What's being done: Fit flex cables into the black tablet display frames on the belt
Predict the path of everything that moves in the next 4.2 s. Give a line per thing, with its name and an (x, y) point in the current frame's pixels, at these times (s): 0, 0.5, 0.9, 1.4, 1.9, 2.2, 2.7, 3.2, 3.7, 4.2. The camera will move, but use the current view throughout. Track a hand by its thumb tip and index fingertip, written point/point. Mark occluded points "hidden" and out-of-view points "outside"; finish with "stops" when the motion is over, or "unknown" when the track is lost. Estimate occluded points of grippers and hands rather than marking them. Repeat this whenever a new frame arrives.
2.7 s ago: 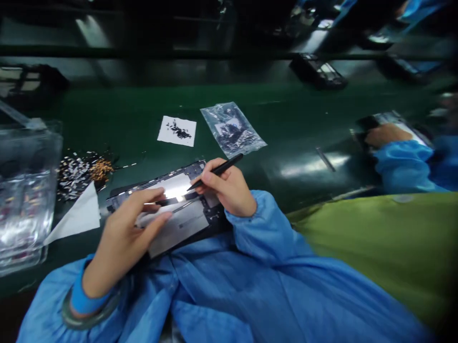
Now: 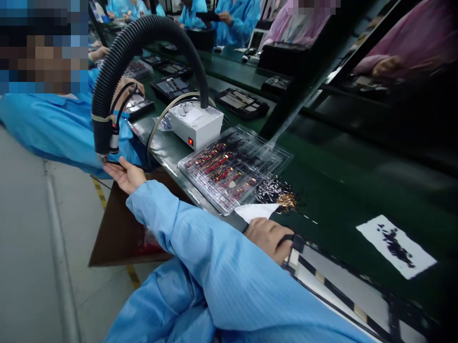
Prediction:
black tablet display frame: (351, 291) (280, 294) (347, 305) stops
black tweezers: (113, 163) (213, 152) outside (434, 288) (443, 292) (431, 306) (404, 295) (379, 300) (431, 310) (435, 304)
thin black flex cable: hidden hidden hidden (249, 144) (328, 235) (346, 236) (338, 238) (359, 249) (349, 266) (365, 264)
left hand: (291, 242)/(294, 234) (285, 232)/(281, 224) (248, 167)/(243, 160) (244, 154)/(242, 147) (349, 233)/(322, 225) (351, 255)/(333, 240) (337, 255)/(330, 236) (338, 261)/(334, 232) (379, 280)/(353, 268) (364, 271)/(346, 259)
right hand: (121, 147)/(115, 162) (199, 141)/(203, 152) outside/(446, 245) (394, 264)/(390, 268) (426, 272)/(400, 272) (408, 286)/(390, 267) (396, 279)/(377, 273) (393, 282)/(367, 275) (395, 280)/(389, 286) (402, 274)/(382, 269)

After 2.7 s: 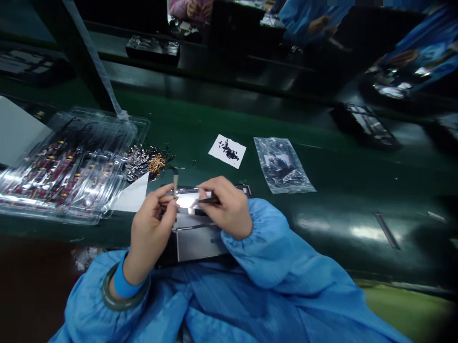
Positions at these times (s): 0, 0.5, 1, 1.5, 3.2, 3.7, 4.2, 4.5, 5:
black tweezers: (208, 201) (196, 218) (211, 204) (206, 201) (231, 195) (213, 210) (217, 211) (219, 205) (218, 210)
thin black flex cable: (175, 186) (186, 185) (176, 208) (177, 200) (200, 190) (195, 191) (195, 190) (203, 189) (203, 189)
left hand: (176, 201)/(174, 187) (178, 205)/(169, 183) (186, 206)/(185, 204) (180, 206)/(178, 201) unknown
right hand: (200, 194)/(195, 197) (196, 200)/(189, 203) (192, 199)/(194, 205) (187, 194)/(181, 198) (227, 187)/(222, 191) (217, 192)/(214, 195) (216, 197)/(213, 195) (220, 190)/(215, 194) (218, 195)/(213, 194)

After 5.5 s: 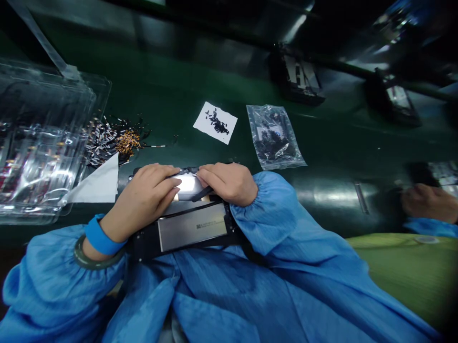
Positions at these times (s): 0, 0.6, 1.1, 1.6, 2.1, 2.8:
black tweezers: (202, 194) (200, 195) (211, 195) (211, 199) (211, 198) (265, 181)
thin black flex cable: (185, 171) (193, 174) (198, 176) stops
left hand: (176, 190)/(180, 185) (180, 188)/(188, 181) (175, 188)/(192, 177) (177, 188)/(192, 177) (177, 188)/(193, 177) (184, 179)/(188, 166)
right hand: (201, 178)/(196, 176) (201, 179)/(199, 177) (218, 178)/(209, 177) (219, 179)/(209, 176) (218, 179)/(209, 177) (252, 174)/(246, 165)

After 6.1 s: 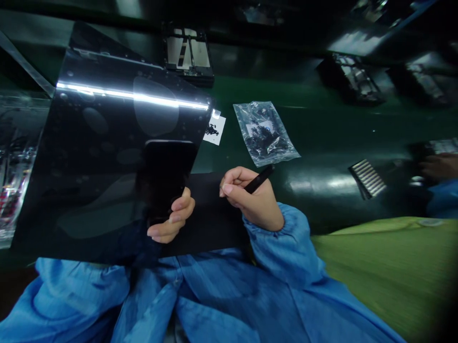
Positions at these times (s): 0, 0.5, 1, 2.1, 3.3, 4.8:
black tablet display frame: hidden (197, 196) (193, 222) (188, 214) (188, 220) (208, 223)
black tweezers: (256, 182) (251, 173) (247, 164) (228, 161) (210, 169) (368, 194)
thin black flex cable: hidden hidden (198, 179) (190, 182) (189, 181) (190, 187)
right hand: (218, 186)/(222, 187) (270, 157)/(270, 145) (224, 165)/(222, 162) (207, 164)/(210, 169) (204, 161)/(201, 175) (277, 199)/(274, 177)

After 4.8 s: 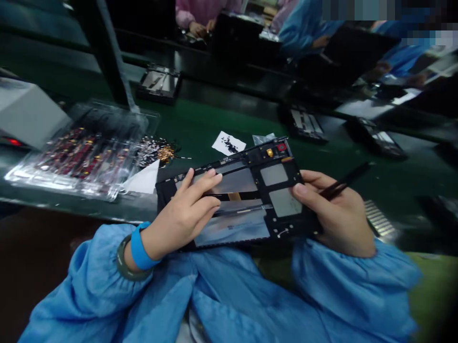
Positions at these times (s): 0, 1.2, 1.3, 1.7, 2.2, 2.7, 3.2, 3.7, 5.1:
black tablet display frame: (236, 198) outside outside outside outside (163, 209) (210, 198) (207, 195) (204, 194)
black tweezers: (343, 182) outside outside outside (53, 188) (226, 177) (270, 177) (243, 164) (235, 172)
thin black flex cable: (228, 171) hidden hidden hidden hidden (147, 185) (207, 174) stops
left hand: (213, 208)/(219, 207) outside outside outside outside (125, 190)/(129, 185) (190, 180)/(193, 180) (201, 184)/(209, 183) (204, 185)/(205, 195)
right hand: (288, 184)/(286, 175) outside outside outside (27, 210)/(33, 206) (197, 182)/(199, 177) (255, 171)/(256, 176) (228, 164)/(229, 163) (217, 173)/(217, 173)

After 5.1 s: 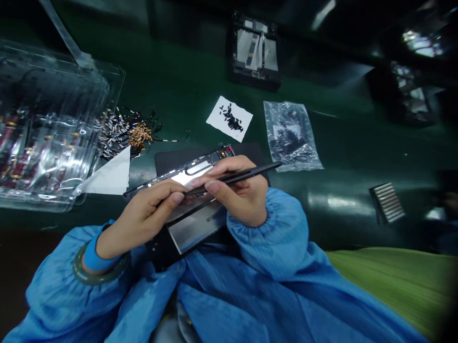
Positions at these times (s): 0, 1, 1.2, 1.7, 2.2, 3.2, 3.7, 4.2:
black tweezers: (233, 178) (214, 165) (213, 164) (210, 166) (207, 170) (212, 147) (233, 142) (304, 152)
left hand: (186, 195)/(190, 201) (191, 195)/(190, 188) (196, 191)/(191, 189) (192, 187)/(186, 191) (187, 191)/(181, 191) (186, 199)/(192, 177) (188, 198)/(187, 178) (190, 191)/(186, 167)
right hand: (202, 182)/(205, 175) (201, 150)/(203, 159) (201, 148)/(203, 156) (201, 150)/(201, 158) (201, 153)/(201, 159) (190, 147)/(194, 151) (208, 136)/(210, 144) (290, 145)/(275, 143)

